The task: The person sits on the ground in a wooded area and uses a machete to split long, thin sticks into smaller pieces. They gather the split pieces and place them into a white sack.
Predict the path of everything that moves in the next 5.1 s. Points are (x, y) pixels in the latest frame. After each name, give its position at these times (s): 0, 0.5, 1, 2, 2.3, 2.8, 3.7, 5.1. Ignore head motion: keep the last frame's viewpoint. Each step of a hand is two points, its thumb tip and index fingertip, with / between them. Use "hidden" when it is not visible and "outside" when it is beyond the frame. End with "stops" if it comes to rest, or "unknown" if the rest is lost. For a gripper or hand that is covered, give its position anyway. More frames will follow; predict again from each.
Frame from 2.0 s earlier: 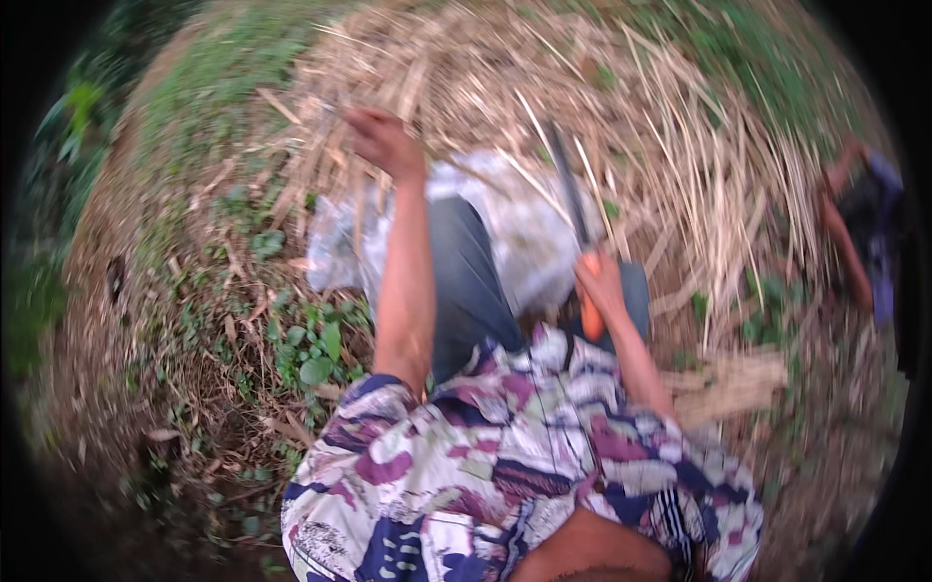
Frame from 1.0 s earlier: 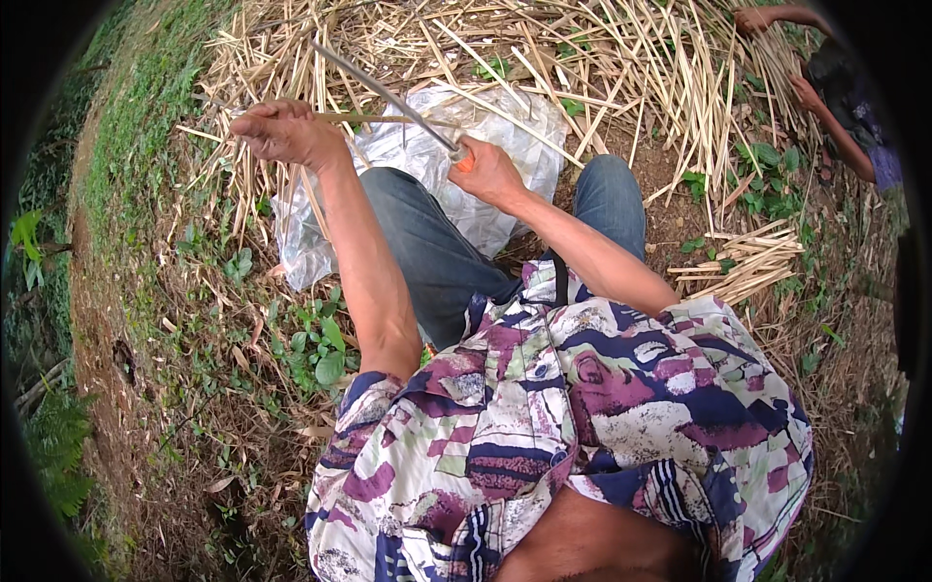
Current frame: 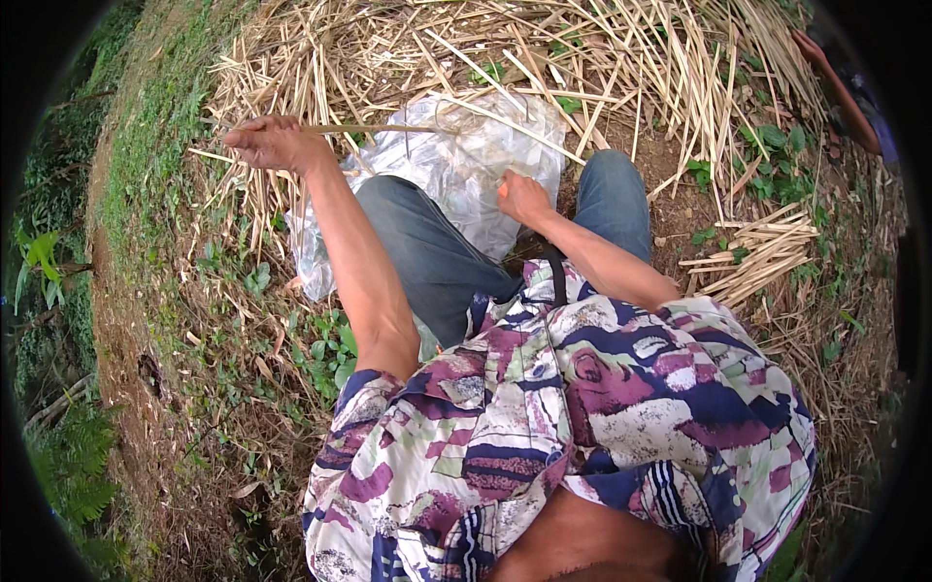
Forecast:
machete with orange handle: (469, 154) (447, 147) (435, 157) (472, 159) (479, 158) (476, 159) (424, 165) (432, 158)
long thin bamboo stick: (349, 128) (349, 138) (334, 143) (364, 135) (366, 123) (372, 112) (348, 147) (335, 140)
left hand: (221, 144)/(262, 129) (218, 163)/(256, 148) (237, 180)/(213, 168) (247, 161)/(237, 143) (227, 132)/(242, 119) (228, 118)/(270, 110) (210, 183)/(247, 165) (215, 175)/(251, 159)
right hand: (504, 194)/(508, 184) (485, 197)/(486, 182) (464, 187)/(463, 177) (490, 192)/(490, 184) (506, 201)/(505, 190) (501, 201)/(504, 192) (467, 208)/(469, 192) (488, 191)/(485, 178)

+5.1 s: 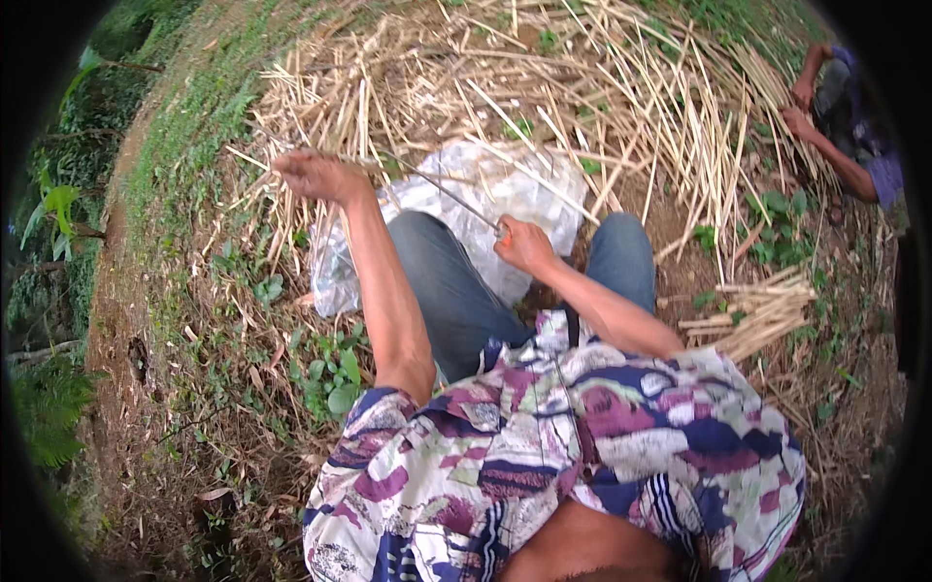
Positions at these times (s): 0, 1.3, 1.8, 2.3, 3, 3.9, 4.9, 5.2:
machete with orange handle: (460, 202) (460, 206) (490, 213) (466, 211) (476, 217) (497, 220) (493, 204) (478, 212)
left hand: (266, 170)/(301, 165) (269, 176)/(304, 168) (255, 184)/(292, 175) (259, 179)/(302, 176) (283, 187)/(311, 184) (297, 148)/(328, 150) (267, 162)/(297, 159) (268, 148)/(300, 150)
right hand: (508, 241)/(507, 229) (496, 252)/(498, 241) (520, 253)/(521, 243) (497, 249)/(500, 238) (512, 251)/(512, 238) (527, 255)/(532, 245) (517, 249)/(521, 239) (502, 252)/(508, 240)

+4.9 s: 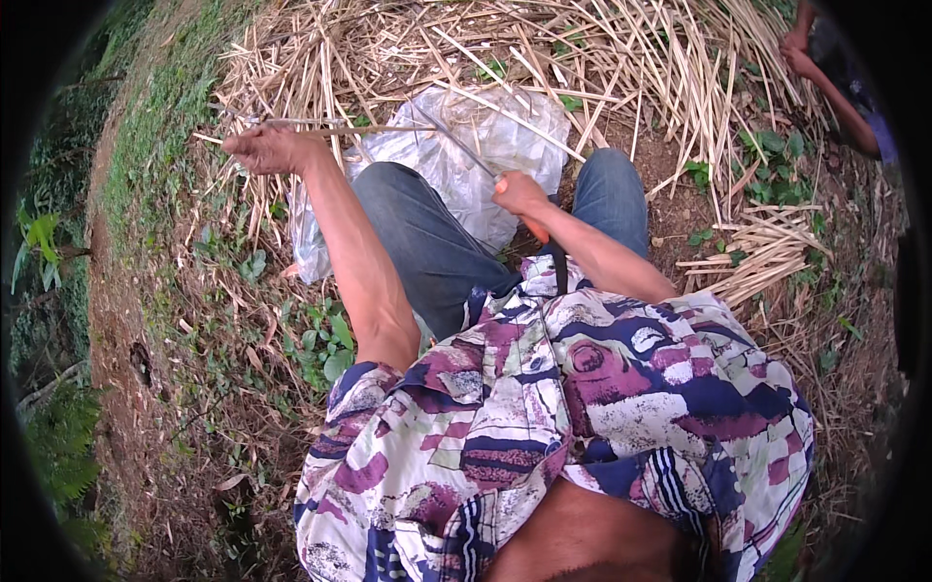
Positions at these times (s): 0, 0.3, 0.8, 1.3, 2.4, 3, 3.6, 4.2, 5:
machete with orange handle: (467, 151) (452, 160) (463, 155) (466, 156) (484, 162) (481, 163) (489, 142) (478, 142) (486, 146)
long thin bamboo stick: (338, 132) (328, 127) (336, 133) (339, 125) (344, 120) (289, 98) (338, 104) (311, 109) (317, 136)
left hand: (220, 146)/(251, 136) (218, 132)/(253, 126) (214, 141)/(246, 133) (216, 142)/(253, 132) (219, 140)/(257, 130) (126, 215)/(178, 169) (214, 144)/(259, 121) (189, 177)/(230, 143) (214, 176)/(253, 154)
right hand: (497, 195)/(500, 185) (480, 200)/(486, 187) (502, 200)/(504, 189) (494, 197)/(497, 183) (505, 202)/(508, 190) (504, 211)/(508, 202) (512, 193)/(520, 184) (523, 171)/(523, 169) (518, 186)/(523, 180)

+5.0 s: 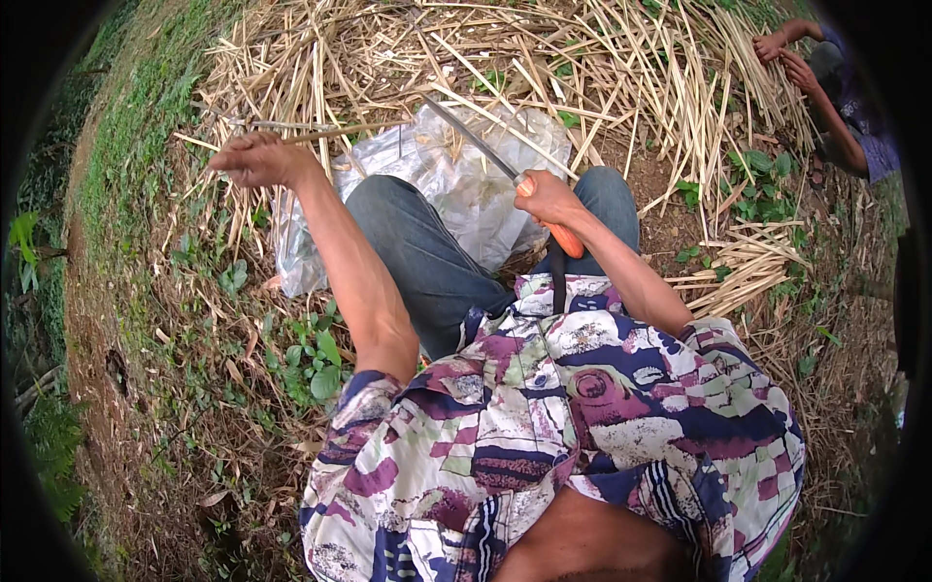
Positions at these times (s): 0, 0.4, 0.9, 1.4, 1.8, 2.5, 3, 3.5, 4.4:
machete with orange handle: (488, 154) (465, 134) (400, 166) (427, 147) (410, 166) (433, 143) (424, 136) (459, 143) (425, 151)
long thin bamboo stick: (320, 134) (320, 134) (328, 146) (335, 137) (335, 149) (342, 133) (317, 132) (329, 129) (335, 140)
left hand: (204, 171)/(248, 148) (214, 162)/(251, 145) (213, 187)/(250, 169) (221, 177)/(262, 158) (211, 191)/(253, 173) (219, 154)/(259, 139) (206, 165)/(244, 148) (203, 157)/(241, 142) (224, 183)/(274, 177)
right hand: (519, 197)/(523, 191) (502, 188)/(507, 173) (451, 196)/(448, 183) (471, 188)/(471, 177) (447, 192)/(448, 179) (465, 175)/(466, 164) (459, 175)/(459, 169) (485, 175)/(488, 170) (467, 175)/(468, 168)

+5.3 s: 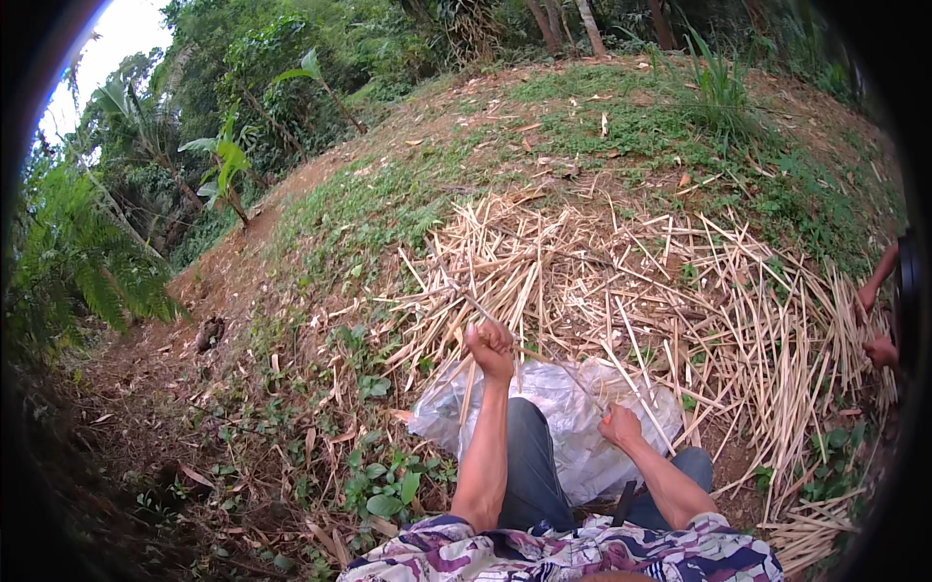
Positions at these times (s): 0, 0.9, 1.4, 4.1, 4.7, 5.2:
machete with orange handle: (582, 387) (564, 375) (579, 388) (629, 379) (615, 376) (592, 372)
long thin bamboo stick: (526, 352) (527, 358) (529, 355) (584, 321) (569, 335) (544, 333)
left hand: (467, 324)/(491, 345) (446, 333)/(473, 346) (439, 330)/(467, 342) (514, 273)/(534, 283) (498, 279)/(516, 297) (481, 283)/(480, 299)
right hand: (607, 421)/(612, 415) (584, 419)/(589, 407) (589, 425)/(594, 412) (629, 415)/(633, 417) (621, 418)/(623, 406) (627, 417)/(628, 403)

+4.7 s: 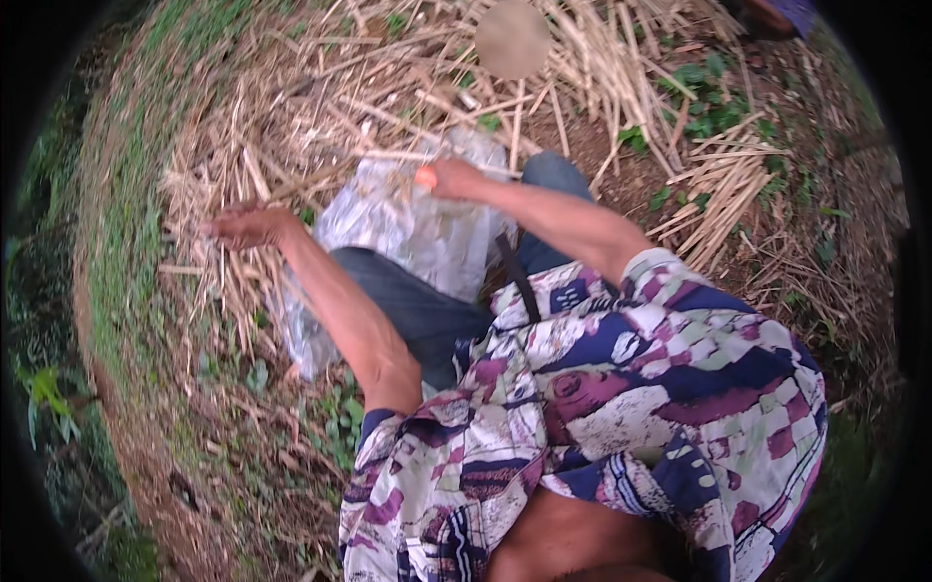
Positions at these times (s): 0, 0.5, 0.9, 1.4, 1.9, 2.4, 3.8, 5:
machete with orange handle: (396, 169) (372, 187) (400, 159) (422, 150) (421, 150) (446, 154) (437, 116) (513, 147)
long thin bamboo stick: (306, 189) (291, 210) (286, 196) (281, 209) (272, 204) (319, 172) (310, 228) hidden
left hand: (199, 229)/(234, 217) (199, 246)/(219, 250) (196, 235)/(219, 237) (193, 236)/(218, 240) (184, 253)/(205, 254) (230, 200)/(261, 211) (202, 288)/(221, 282) (523, 227)/(527, 200)
right hand: (438, 196)/(430, 184) (442, 190)/(432, 178) (454, 177)/(444, 165) (477, 162)/(472, 153) (471, 172)/(475, 167) (490, 193)/(493, 182) (473, 169)/(479, 152) (534, 202)/(532, 199)

